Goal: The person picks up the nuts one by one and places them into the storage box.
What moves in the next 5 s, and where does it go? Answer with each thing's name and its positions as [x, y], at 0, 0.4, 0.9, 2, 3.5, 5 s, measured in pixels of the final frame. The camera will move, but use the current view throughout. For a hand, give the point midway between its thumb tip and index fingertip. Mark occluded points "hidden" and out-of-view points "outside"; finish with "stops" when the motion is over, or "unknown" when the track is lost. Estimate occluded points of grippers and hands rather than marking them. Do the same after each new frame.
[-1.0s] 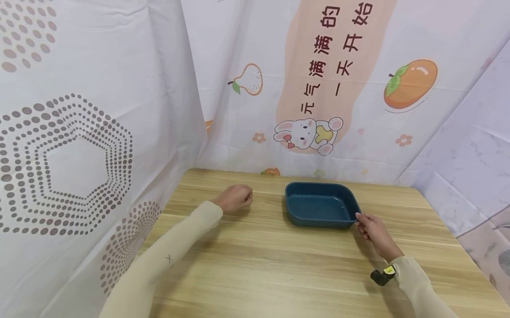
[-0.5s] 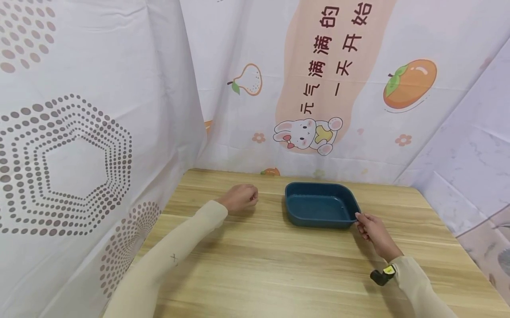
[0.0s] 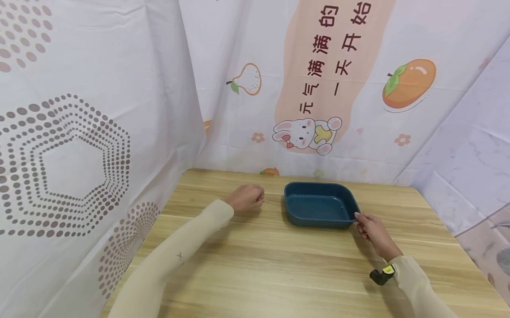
small metal nut: [261, 199] [266, 200] [273, 201] [282, 201] [328, 212] [328, 212]
left hand: [260, 201] [264, 202] [270, 202] [281, 203] [286, 205] [248, 199]

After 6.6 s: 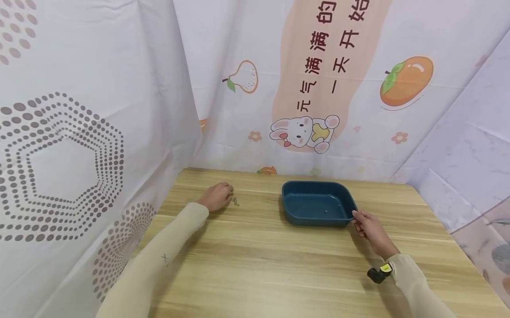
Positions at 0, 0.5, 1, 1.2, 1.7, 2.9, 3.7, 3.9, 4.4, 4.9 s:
small metal nut: hidden hidden hidden hidden [229, 199] [229, 198] [233, 194] [237, 194] [246, 194] [254, 193]
left hand: [229, 196] [228, 199] [226, 199] [226, 200] [224, 202] [224, 199] [230, 196] [234, 196] [243, 195] [251, 195]

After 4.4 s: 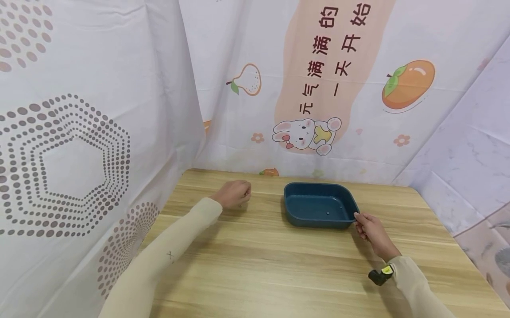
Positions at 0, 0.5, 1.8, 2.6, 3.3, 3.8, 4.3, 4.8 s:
small metal nut: [249, 194] [256, 194] [273, 194] [284, 197] hidden hidden hidden hidden
left hand: [246, 196] [254, 195] [272, 195] [282, 198] [285, 202] stops

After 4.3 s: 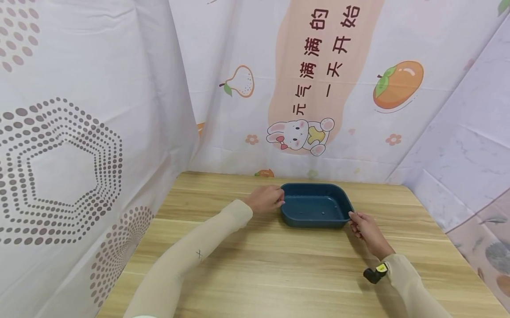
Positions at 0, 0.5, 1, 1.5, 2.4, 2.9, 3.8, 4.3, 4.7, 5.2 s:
left hand: [281, 204] [279, 203] [265, 199] [246, 197] [226, 201] [228, 204] stops

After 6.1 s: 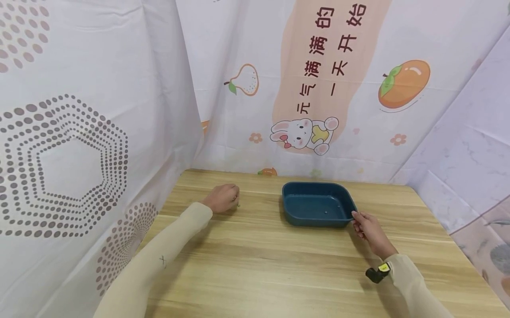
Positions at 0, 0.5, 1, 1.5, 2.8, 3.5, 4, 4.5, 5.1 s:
small metal nut: [237, 199] [244, 196] [252, 194] [260, 195] [279, 197] hidden hidden hidden hidden
left hand: [234, 199] [242, 198] [251, 195] [259, 197] [278, 199] [283, 202] stops

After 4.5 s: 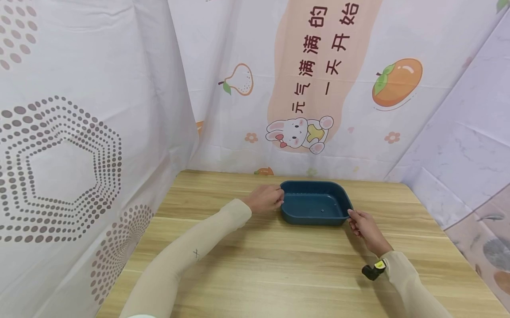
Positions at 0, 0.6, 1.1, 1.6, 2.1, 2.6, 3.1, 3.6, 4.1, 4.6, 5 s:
left hand: [280, 203] [280, 203] [274, 201] [261, 201] [247, 202] [237, 204] [232, 206] [230, 208] [228, 208] stops

